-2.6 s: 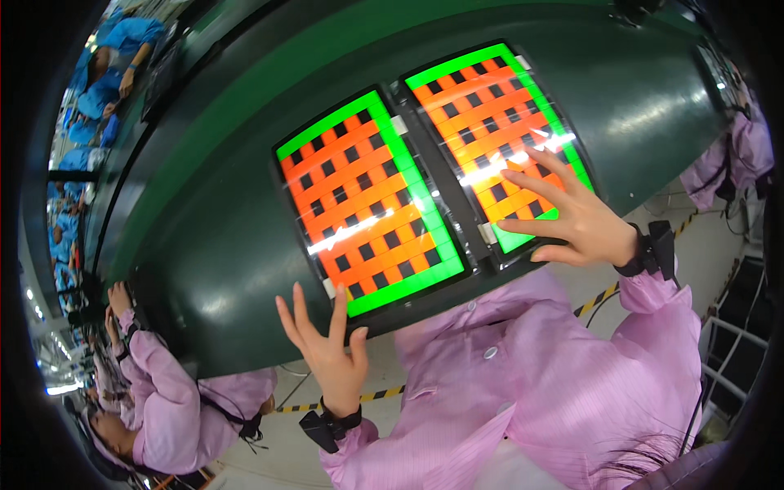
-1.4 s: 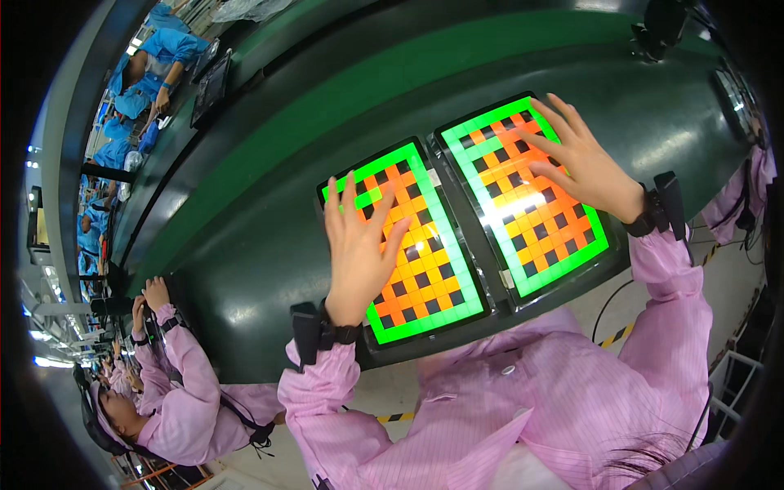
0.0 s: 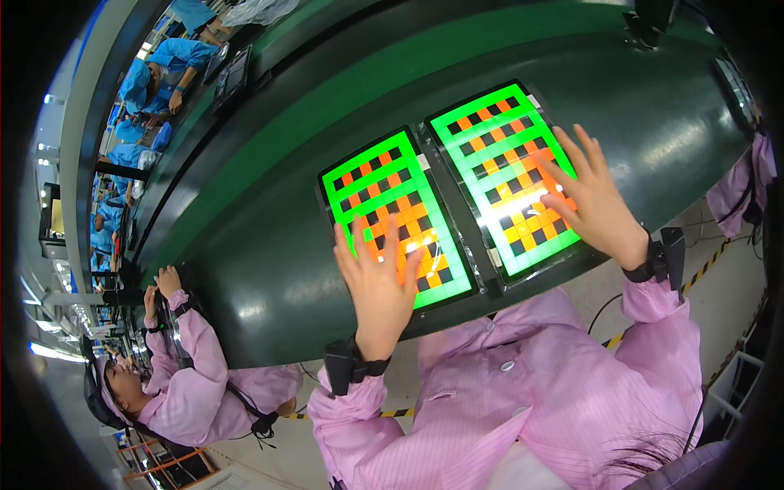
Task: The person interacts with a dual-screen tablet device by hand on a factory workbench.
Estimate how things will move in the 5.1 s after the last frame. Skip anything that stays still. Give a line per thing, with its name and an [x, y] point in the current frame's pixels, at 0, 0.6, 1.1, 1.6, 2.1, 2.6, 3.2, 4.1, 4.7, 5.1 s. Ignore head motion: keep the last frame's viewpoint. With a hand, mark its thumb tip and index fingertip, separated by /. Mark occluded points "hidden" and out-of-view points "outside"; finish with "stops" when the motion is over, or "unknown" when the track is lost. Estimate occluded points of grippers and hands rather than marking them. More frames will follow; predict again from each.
left hand: [412, 252]/[389, 221] [414, 275]/[389, 248] [390, 311]/[364, 286] [434, 287]/[424, 253] [358, 204]/[350, 183] [396, 326]/[392, 290] [391, 243]/[382, 210] [418, 265]/[418, 228] [386, 287]/[374, 245] [356, 265]/[347, 233]
right hand: [543, 202]/[539, 162] [539, 233]/[534, 193] [522, 278]/[512, 240] [573, 210]/[571, 174] [481, 156]/[472, 127] [556, 272]/[539, 234] [540, 200]/[523, 168] [577, 217]/[559, 195] [555, 204]/[537, 171] [558, 183]/[543, 151]

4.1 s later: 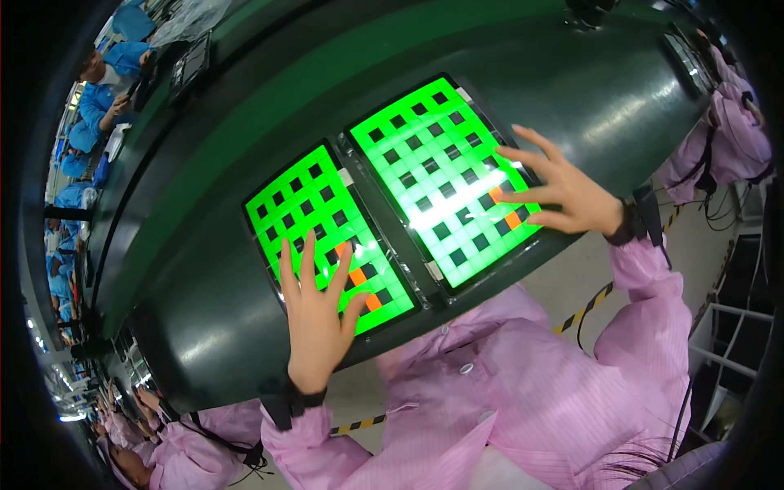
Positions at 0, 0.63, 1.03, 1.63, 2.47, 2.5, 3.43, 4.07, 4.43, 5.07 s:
left hand: [358, 290]/[351, 252] [327, 320]/[306, 279] [294, 299]/[278, 267] [299, 286]/[270, 246] [264, 277]/[241, 254] [262, 277]/[238, 256] [273, 284]/[260, 261] [265, 285]/[259, 265] [265, 286]/[260, 266] [274, 284]/[258, 264]
right hand: [524, 216]/[502, 195] [498, 207]/[475, 174] [500, 182]/[480, 149] [488, 183]/[470, 137] [497, 198]/[478, 168] [499, 201]/[479, 173] [493, 175]/[498, 117] unknown

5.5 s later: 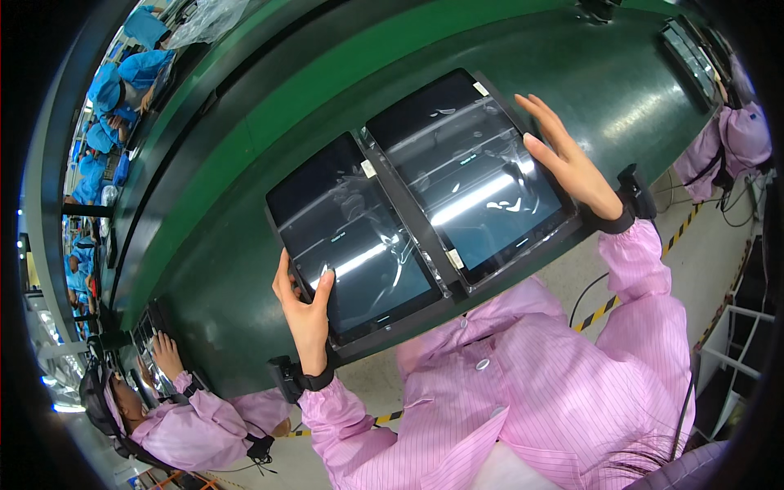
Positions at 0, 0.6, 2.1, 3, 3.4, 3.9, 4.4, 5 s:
black tray with two tablet screens: [409, 208] [409, 208] [409, 208] [362, 220] [242, 280] [203, 321] [205, 309] [190, 324]
left hand: [329, 274]/[285, 250] [329, 277]/[284, 253] [334, 325]/[299, 292] [337, 335]/[268, 347] [293, 339]/[253, 360] [255, 360]/[244, 376] [225, 367]/[228, 357] [358, 183]/[354, 174]
right hand: [525, 145]/[521, 102] [530, 197]/[526, 131] [506, 233]/[491, 190] [508, 167]/[508, 163] [319, 222]/[343, 216] [289, 290]/[291, 269] [321, 264]/[314, 261] [379, 143]/[369, 152]

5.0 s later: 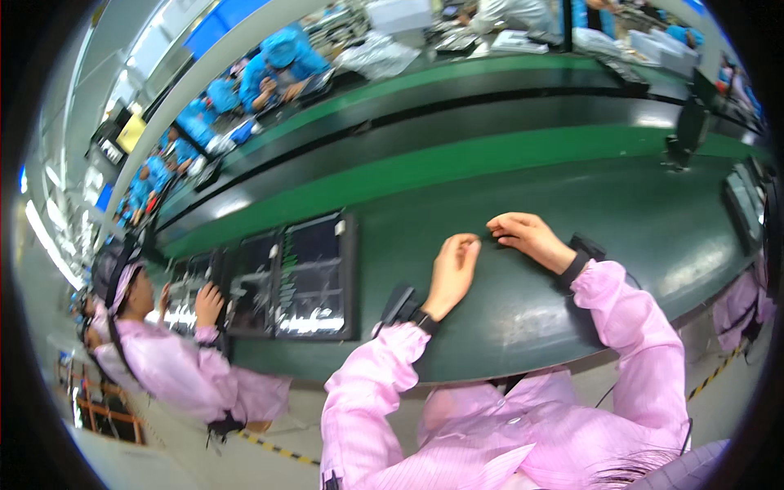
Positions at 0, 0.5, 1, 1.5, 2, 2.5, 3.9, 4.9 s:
left hand: [473, 245]/[471, 238] [473, 241]/[477, 238] [475, 246]/[480, 241] [472, 246]/[476, 241] [470, 244]/[473, 254] [473, 247]/[478, 252] [482, 259]/[490, 261] [433, 223]/[445, 225]
right hand: [501, 221]/[490, 226] [519, 219]/[511, 224] [517, 222]/[508, 229] [513, 222]/[499, 228] [511, 225]/[498, 231] [516, 222]/[501, 229] [517, 222]/[502, 229] [522, 217]/[509, 223]

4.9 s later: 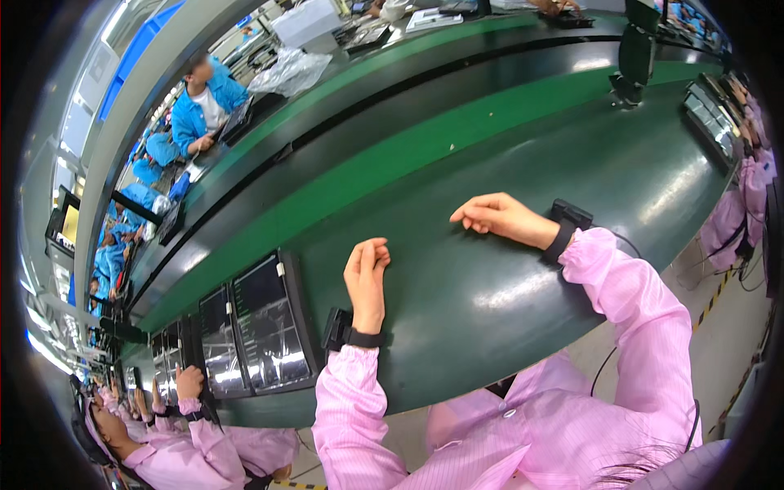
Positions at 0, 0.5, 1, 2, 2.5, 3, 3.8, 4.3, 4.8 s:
left hand: [370, 245]/[384, 243] [382, 251]/[396, 249] [425, 257]/[433, 252] [390, 250]/[410, 243] [383, 250]/[414, 251] stops
right hand: [466, 212]/[454, 223] [468, 219]/[455, 229] [464, 216]/[451, 226] [465, 215]/[451, 224] [465, 214]/[450, 225] [465, 214]/[451, 225] [469, 211]/[453, 221] [476, 199]/[459, 207] [476, 198]/[459, 206]

